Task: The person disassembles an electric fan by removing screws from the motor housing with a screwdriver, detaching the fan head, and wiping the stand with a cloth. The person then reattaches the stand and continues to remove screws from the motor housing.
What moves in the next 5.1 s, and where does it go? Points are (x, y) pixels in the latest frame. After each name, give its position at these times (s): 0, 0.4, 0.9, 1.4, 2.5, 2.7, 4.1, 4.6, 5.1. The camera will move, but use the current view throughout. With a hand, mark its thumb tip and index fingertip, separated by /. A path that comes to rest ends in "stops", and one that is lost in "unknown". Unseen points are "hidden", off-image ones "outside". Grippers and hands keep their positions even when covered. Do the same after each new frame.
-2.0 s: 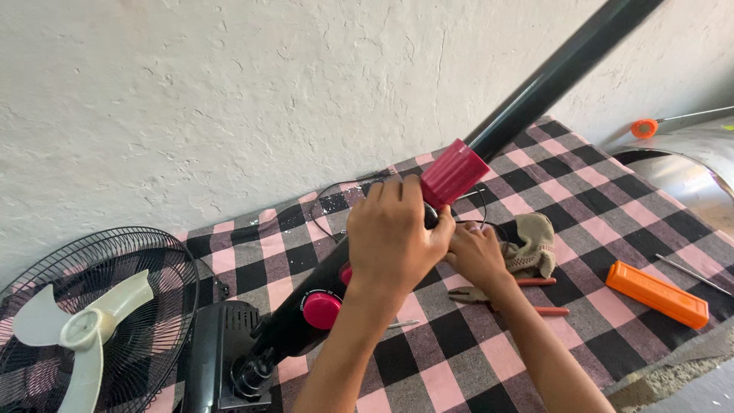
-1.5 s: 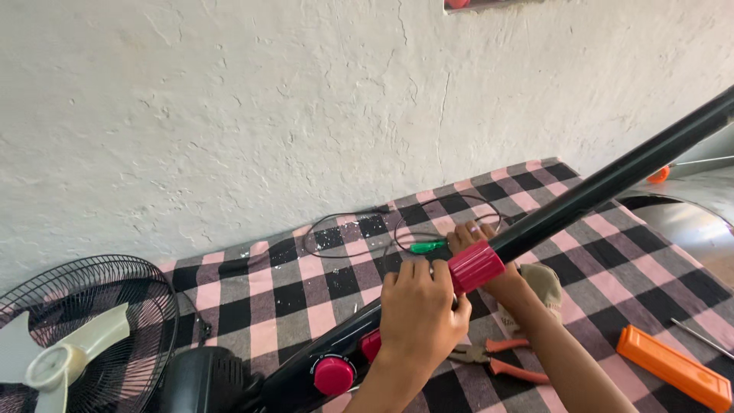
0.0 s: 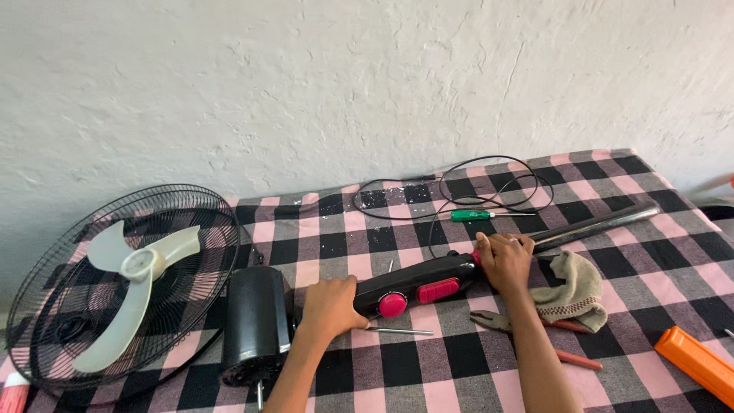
black fan stand with motor housing and pink controls: (424, 282) (437, 264) (446, 251) (445, 237) (439, 224) stops
thin metal screwdriver shaft: (390, 265) (390, 265) (390, 265) (390, 265) (390, 265) (364, 287) (344, 288) (346, 284) (279, 309)
thin metal screwdriver shaft: (401, 332) (401, 332) (401, 332) (401, 332) (408, 305) (413, 304) (395, 302) (403, 311) (403, 311)
left hand: (369, 326)/(350, 289) (378, 302)/(364, 272) (388, 284)/(374, 252) (395, 273)/(377, 243) (378, 297)/(371, 284) (373, 294)/(371, 290) (374, 292)/(378, 291) (378, 298)/(385, 296) (340, 329)/(347, 327)
right hand: (480, 234)/(484, 246) (499, 225)/(498, 232) (502, 231)/(503, 220) (424, 308)/(423, 295) (432, 318)/(421, 302) (429, 316)/(420, 299) (407, 307)/(409, 299) (377, 280)/(373, 277) (330, 295)/(321, 296)

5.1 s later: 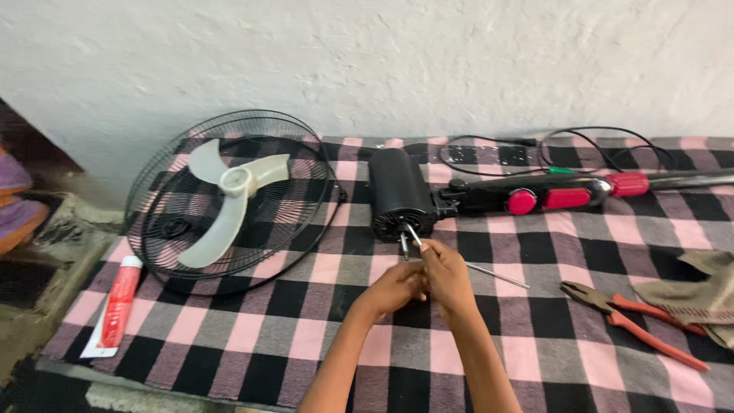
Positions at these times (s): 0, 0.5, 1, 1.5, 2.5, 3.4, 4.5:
thin metal screwdriver shaft: (419, 242) (406, 239) (405, 217) (387, 239) (405, 215) (399, 205) (397, 205)
left hand: (430, 283)/(435, 283) (401, 244)/(405, 245) (395, 234)/(406, 225) (445, 350)/(418, 314) outside/(449, 401) (396, 239)/(397, 225) (403, 239)/(402, 226)
right hand: (424, 248)/(413, 248) (415, 243)/(407, 241) (415, 215)/(405, 218) (386, 237)/(393, 227) (403, 215)/(397, 216) (399, 207)/(400, 203) (402, 205)/(399, 201)

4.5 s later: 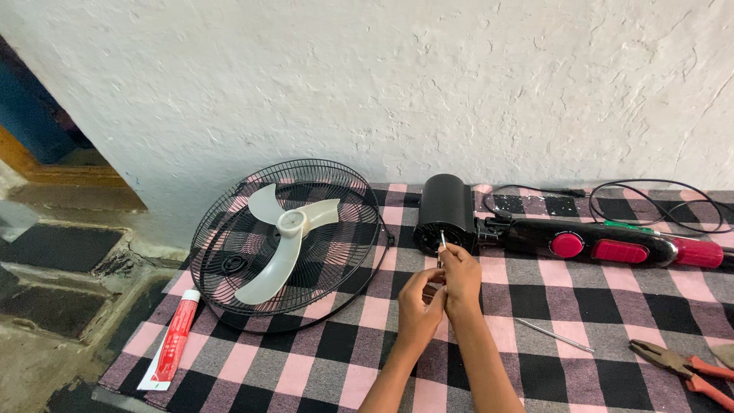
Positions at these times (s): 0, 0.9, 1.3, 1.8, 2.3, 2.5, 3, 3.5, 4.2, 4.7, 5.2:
left hand: (447, 285)/(445, 272) (446, 280)/(447, 278) (439, 277)/(442, 291) (438, 280)/(440, 287) (436, 278)/(430, 285) (436, 275)/(429, 282) (429, 263)/(430, 279) (424, 264)/(429, 275) (439, 277)/(432, 277) (434, 266)/(434, 270) (426, 262)/(433, 268)

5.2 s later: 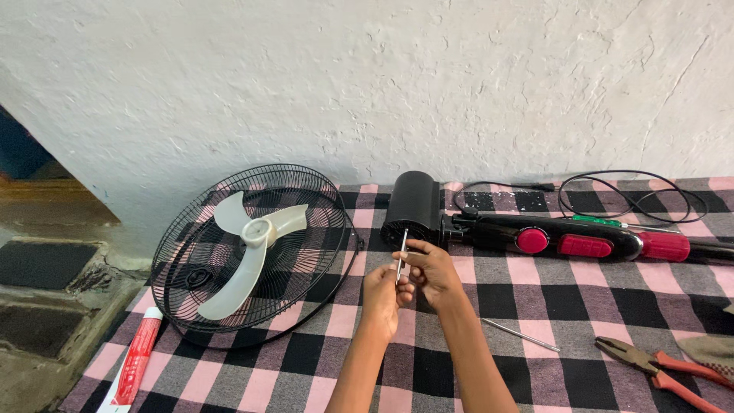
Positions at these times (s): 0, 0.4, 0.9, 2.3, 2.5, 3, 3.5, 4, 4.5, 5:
thin metal screwdriver shaft: (401, 256) (401, 250) (409, 251) (454, 262) (454, 262) (451, 263) (427, 271) (419, 264) stops
left hand: (397, 263)/(405, 269) (395, 263)/(399, 259) (402, 263)/(410, 278) (412, 231)/(403, 233) (410, 230)/(406, 234) (407, 261)/(405, 269) (401, 265)/(400, 250) (418, 293)/(416, 284) (420, 298)/(417, 286) (421, 298)/(416, 287)
right hand: (404, 252)/(406, 242) (403, 250)/(408, 246) (399, 248)/(408, 247) (458, 249)/(454, 249) (459, 248)/(454, 249) (451, 250)/(447, 252) (420, 266)/(418, 261) (416, 258)/(415, 263) stops

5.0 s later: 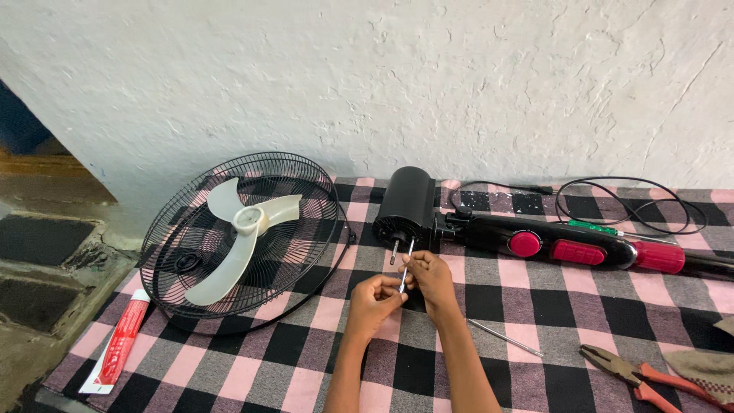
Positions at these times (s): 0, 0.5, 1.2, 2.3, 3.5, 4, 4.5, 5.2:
beige cloth: (703, 371) (703, 371) (703, 371) (703, 371) (703, 371) (704, 328) (703, 254) (703, 254)
thin metal screwdriver shaft: (406, 265) (411, 259) (407, 256) (403, 256) (436, 275) (424, 301) (418, 293) (424, 291)
left hand: (408, 296)/(403, 284) (408, 280)/(399, 296) (403, 274)/(404, 292) (398, 278)/(392, 288) (442, 297)/(444, 288) (426, 284)/(439, 292) (409, 272)/(431, 283) (422, 271)/(441, 284)
right hand: (404, 256)/(405, 260) (408, 247)/(411, 255) (406, 251)/(406, 256) (402, 253)/(399, 257) (599, 322)/(601, 321) outside (639, 340)/(646, 316) (576, 318)/(594, 297)

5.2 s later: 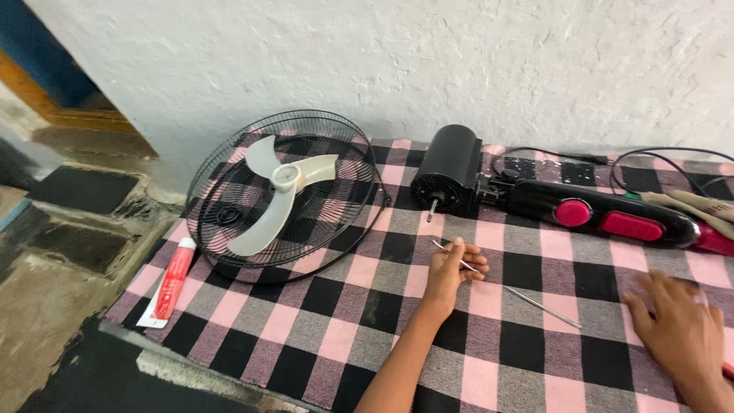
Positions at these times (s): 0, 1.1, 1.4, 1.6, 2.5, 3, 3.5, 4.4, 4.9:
green-handled screwdriver: (634, 197) (634, 197) (648, 202) (666, 188) (504, 274) (522, 261) (444, 248) (442, 250) (437, 256)
thin metal screwdriver shaft: (458, 258) (454, 263) (452, 262) (453, 261) (451, 250) (506, 281) (530, 296) stops
left hand: (456, 238)/(475, 252) (452, 243)/(471, 256) (449, 242)/(469, 256) (449, 242)/(467, 254) (457, 234)/(470, 230) (499, 251)/(494, 238) (445, 236)/(458, 240) (442, 238)/(456, 243) (423, 232)/(431, 237)
right hand: (619, 295)/(641, 275) (559, 217)/(576, 201) (647, 206)/(639, 191) (653, 194)/(650, 178) (504, 295)/(509, 284) (524, 283)/(516, 277) (443, 256)/(432, 258) (439, 257)/(429, 255) (439, 244)/(429, 247)

